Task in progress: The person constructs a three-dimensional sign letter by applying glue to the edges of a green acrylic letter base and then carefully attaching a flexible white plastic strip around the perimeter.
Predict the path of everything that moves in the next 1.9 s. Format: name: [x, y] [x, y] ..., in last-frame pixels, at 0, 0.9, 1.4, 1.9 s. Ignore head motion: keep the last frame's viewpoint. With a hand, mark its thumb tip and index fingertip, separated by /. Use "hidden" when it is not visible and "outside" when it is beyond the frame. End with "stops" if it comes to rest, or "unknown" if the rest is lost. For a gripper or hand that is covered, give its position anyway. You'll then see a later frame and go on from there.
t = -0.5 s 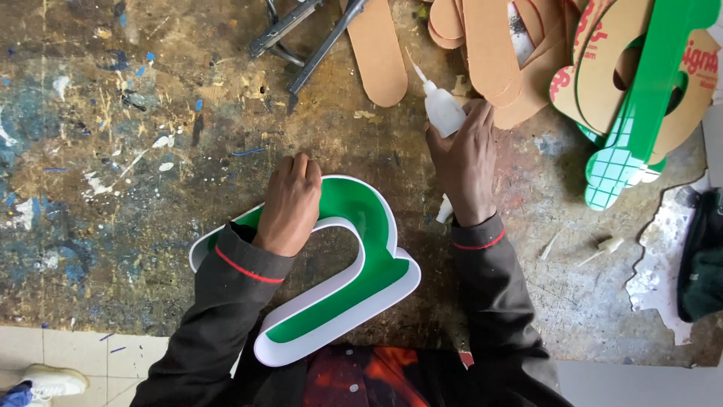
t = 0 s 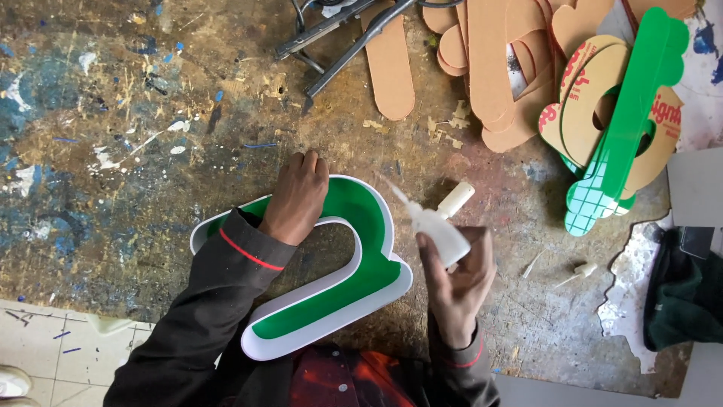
white plastic glue bottle with nozzle: [439, 235] [372, 235] [363, 228] [354, 224]
right hand: [424, 239]/[448, 230] [363, 249]/[373, 232] [356, 242]/[365, 225] [349, 235]/[356, 221]

